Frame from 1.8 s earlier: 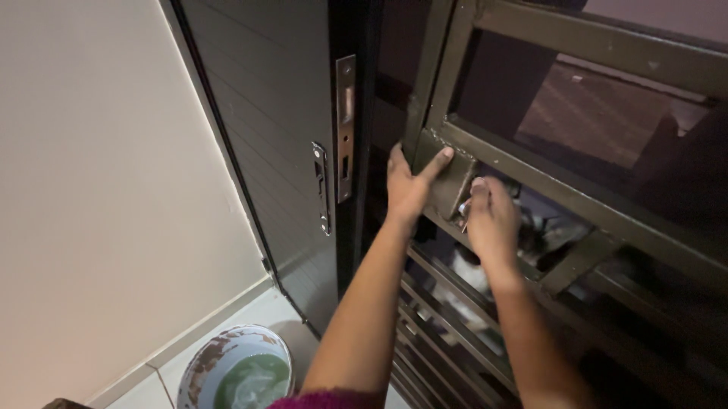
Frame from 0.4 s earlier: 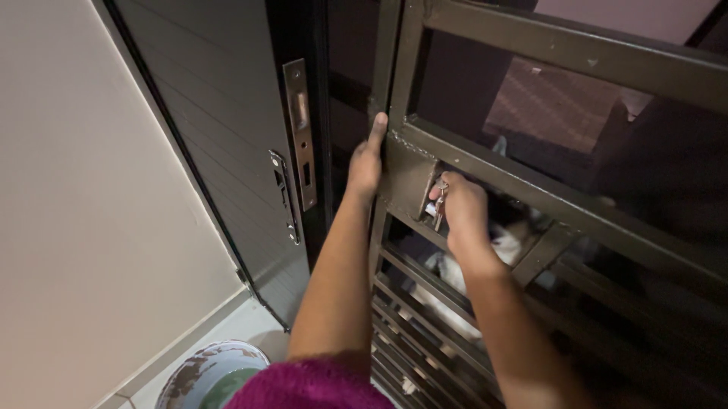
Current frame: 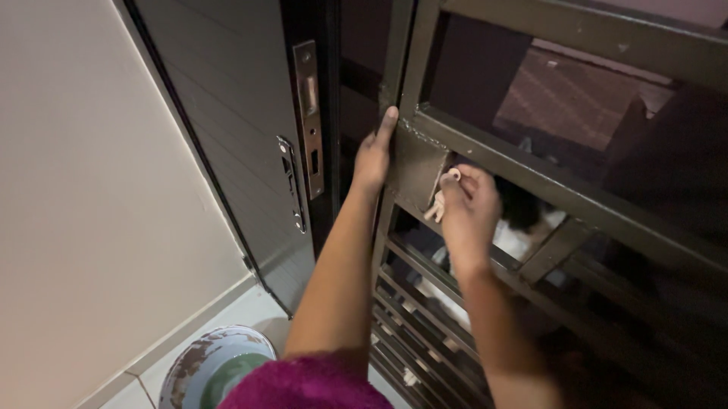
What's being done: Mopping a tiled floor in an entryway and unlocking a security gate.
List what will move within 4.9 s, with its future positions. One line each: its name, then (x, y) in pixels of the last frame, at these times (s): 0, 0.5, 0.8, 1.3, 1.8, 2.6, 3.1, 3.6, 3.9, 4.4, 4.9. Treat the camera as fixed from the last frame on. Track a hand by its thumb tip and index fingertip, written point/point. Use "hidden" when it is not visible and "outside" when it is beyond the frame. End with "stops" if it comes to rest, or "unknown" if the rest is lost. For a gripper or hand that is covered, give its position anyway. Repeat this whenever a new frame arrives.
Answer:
bunch of keys: (441, 198) (418, 194) (418, 194) (418, 194) (418, 194) hidden hidden hidden hidden hidden hidden
white plastic bucket with peeling paint: (218, 375) (218, 375) (218, 375) (218, 375) (218, 375) (218, 375) (218, 375) (218, 375) (218, 375) (200, 403) (202, 402)
left hand: (391, 112)/(401, 125) (356, 147)/(352, 141) (327, 174)/(332, 167) (267, 212)/(277, 206) (120, 272)/(130, 263) (28, 343)/(31, 331) (65, 362)/(81, 360) (105, 374)/(123, 377) (122, 375)/(141, 380) (150, 385)/(167, 389) (162, 385)/(179, 390)
right hand: (447, 178)/(455, 167) (378, 196)/(392, 181) (348, 194)/(359, 183) (295, 223)/(301, 215) (136, 285)/(138, 284) (57, 325)/(63, 327) (160, 335)/(166, 334) (223, 359)/(231, 346) (226, 369)/(235, 355) (238, 391)/(249, 350) (247, 392)/(255, 355)

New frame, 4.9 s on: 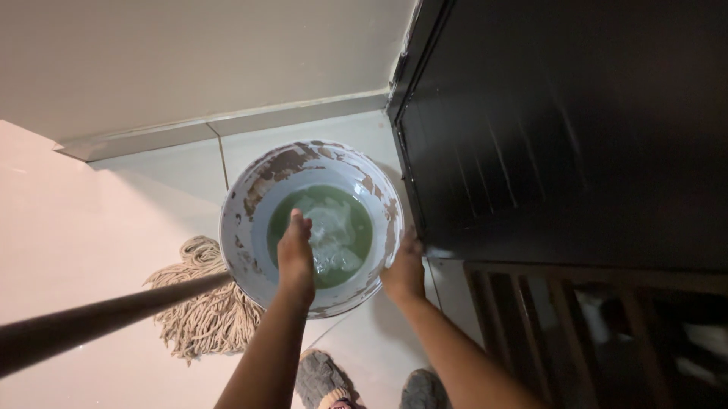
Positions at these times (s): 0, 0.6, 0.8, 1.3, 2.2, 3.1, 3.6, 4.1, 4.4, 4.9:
white plastic bucket with peeling paint: (313, 228) (316, 224) (323, 241) (331, 257) (328, 259) (358, 285) (380, 311) (389, 322) (394, 342) (400, 300)
string mop with wooden handle: (216, 281) (216, 281) (216, 281) (223, 226) (235, 234) stops
left hand: (294, 212)/(303, 216) (280, 222)/(295, 226) (258, 225)/(261, 211) (196, 148)/(209, 136) (250, 233)/(267, 225) (252, 239)/(269, 235) (289, 243)/(286, 234) (318, 277)/(316, 270) (325, 256)/(319, 240) (271, 160)/(263, 127)
right hand: (384, 267)/(414, 226) (381, 275)/(391, 249) (388, 291)/(396, 269) (393, 312)/(398, 286) (393, 313)/(401, 288) (419, 337)/(429, 304) (449, 355)/(453, 325) (469, 334)/(487, 305) (438, 299)/(451, 272) (390, 121)/(423, 96)

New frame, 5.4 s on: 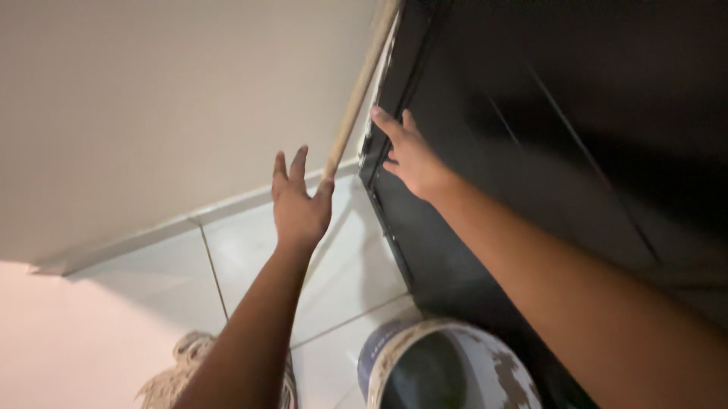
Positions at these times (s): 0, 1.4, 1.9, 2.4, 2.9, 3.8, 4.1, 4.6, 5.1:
string mop with wooden handle: (298, 267) (326, 193) (301, 224) (295, 336) (303, 346) (281, 271) (337, 233) (397, 237) (386, 287)
left hand: (328, 182)/(300, 148) (368, 55)/(341, 26) (340, 110)/(326, 93) (367, 197)/(357, 184) (309, 241)/(311, 254) (337, 218)/(332, 222) (397, 198)/(387, 202) (463, 233)/(459, 224) (445, 221)/(426, 216)
right hand: (375, 113)/(404, 112) (390, 18)/(387, 15) (329, 62)/(331, 63) (414, 27)/(420, 66) (315, 180)/(354, 217) (385, 153)/(424, 207) (434, 130)/(436, 147) (512, 66)/(532, 135) (598, 14)/(569, 99)

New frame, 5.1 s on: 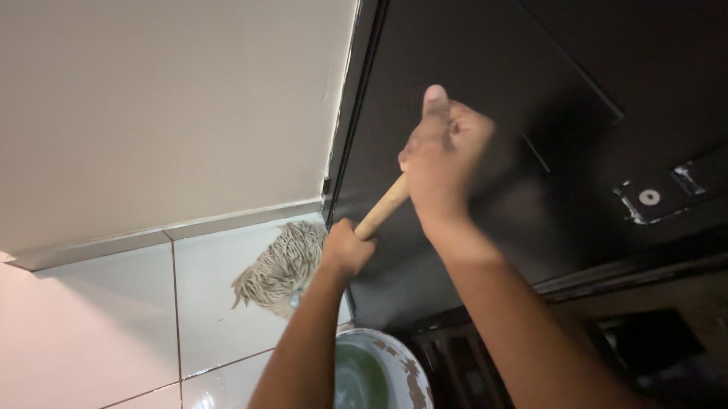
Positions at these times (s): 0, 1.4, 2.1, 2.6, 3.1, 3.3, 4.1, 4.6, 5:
string mop with wooden handle: (300, 290) (64, 382) outside (145, 335) (293, 294) (297, 289) (272, 346) (207, 400) outside
left hand: (371, 241)/(358, 235) (209, 323)/(211, 314) (155, 356)/(141, 347) (238, 280)/(231, 281) (357, 254)/(350, 256) (363, 265)/(352, 274) (351, 261)/(337, 252) (332, 287)/(325, 284) (260, 336)/(258, 338)
right hand: (436, 87)/(423, 143) (277, 245)/(281, 286) (23, 351)/(95, 382) (161, 335)/(230, 361) (298, 264)/(321, 304) (306, 217)/(332, 260) (388, 125)/(386, 137) (410, 166)/(414, 182) (318, 228)/(331, 259)

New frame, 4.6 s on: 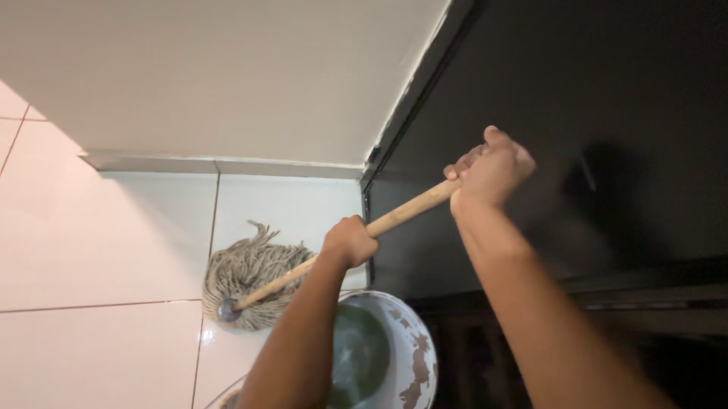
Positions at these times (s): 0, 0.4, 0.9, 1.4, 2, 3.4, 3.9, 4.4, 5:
string mop with wooden handle: (243, 302) (146, 344) outside (162, 337) (308, 257) (186, 352) (142, 408) outside (135, 356)
left hand: (370, 240)/(362, 237) (294, 266)/(291, 269) (196, 314)/(197, 310) (273, 257)/(269, 264) (372, 238)/(366, 232) (308, 264)/(302, 266) (265, 283)/(262, 283) (319, 219)/(297, 207) (272, 147)/(264, 155)
right hand: (492, 129)/(492, 144) (389, 164)/(395, 197) (200, 234)/(233, 273) (217, 220)/(282, 272) (318, 169)/(331, 219) (412, 154)/(416, 183) (305, 173)/(336, 202) (292, 147)/(317, 184) (352, 231)/(353, 224)

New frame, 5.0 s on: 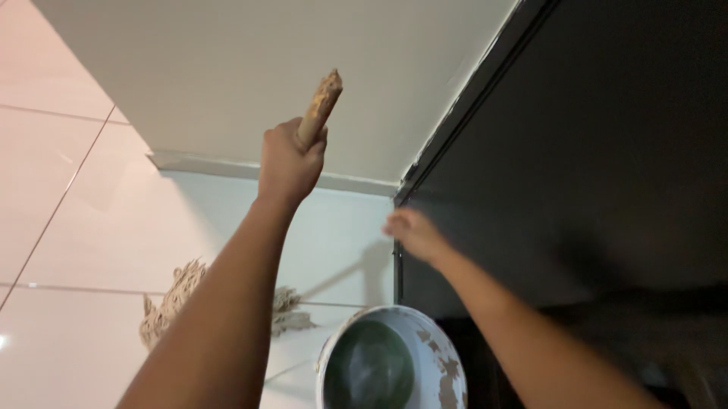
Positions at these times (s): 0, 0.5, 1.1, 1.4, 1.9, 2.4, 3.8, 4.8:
white plastic bucket with peeling paint: (391, 364) (391, 364) (380, 354) (387, 356) (397, 362) (393, 339) (398, 245) (379, 260)
string mop with wooden handle: (199, 307) (196, 293) (206, 271) (216, 260) (215, 272) (233, 273) (231, 283) (146, 353)
left hand: (325, 135)/(317, 142) (353, 134)/(345, 138) (333, 169)/(323, 180) (341, 162)/(332, 172) (316, 161)/(307, 172) (303, 155)/(293, 167) (262, 151)/(253, 168) (274, 236)/(266, 244)
right hand: (386, 226)/(386, 221) (389, 268)/(392, 259) (378, 324)/(384, 305) (382, 316)/(386, 300) (397, 317)/(388, 316) (356, 302)/(352, 303) (444, 269)/(464, 262) (273, 70)/(291, 93)

